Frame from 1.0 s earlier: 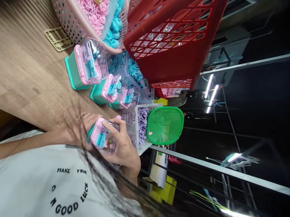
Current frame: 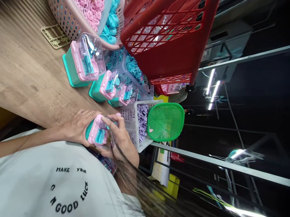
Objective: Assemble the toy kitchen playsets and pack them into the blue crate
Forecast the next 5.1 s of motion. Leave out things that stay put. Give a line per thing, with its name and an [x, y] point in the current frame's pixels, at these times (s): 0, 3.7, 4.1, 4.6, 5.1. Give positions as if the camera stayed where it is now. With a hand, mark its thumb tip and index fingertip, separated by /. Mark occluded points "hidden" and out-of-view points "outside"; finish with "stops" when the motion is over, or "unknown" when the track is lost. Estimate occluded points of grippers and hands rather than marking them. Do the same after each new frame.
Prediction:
pink and teal toy kitchen playset: [96, 130] hidden [108, 168] [104, 155] [110, 158]
pink and teal toy kitchen playset: [123, 95] [112, 193] [119, 186] [130, 184] [129, 182]
left hand: [96, 141]/[103, 119] [113, 186]/[120, 192] [118, 181]/[124, 183] [118, 181]/[132, 182] [123, 179]/[131, 179]

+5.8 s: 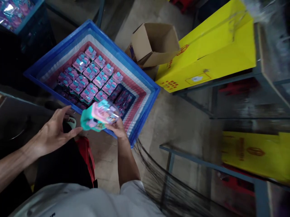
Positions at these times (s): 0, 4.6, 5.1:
right hand: [103, 125]/[106, 110] [65, 100]/[64, 91] unknown

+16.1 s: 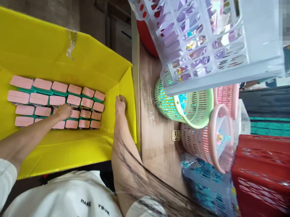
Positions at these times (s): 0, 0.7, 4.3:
left hand: [72, 112]/[71, 112] [89, 104]/[88, 100] unknown

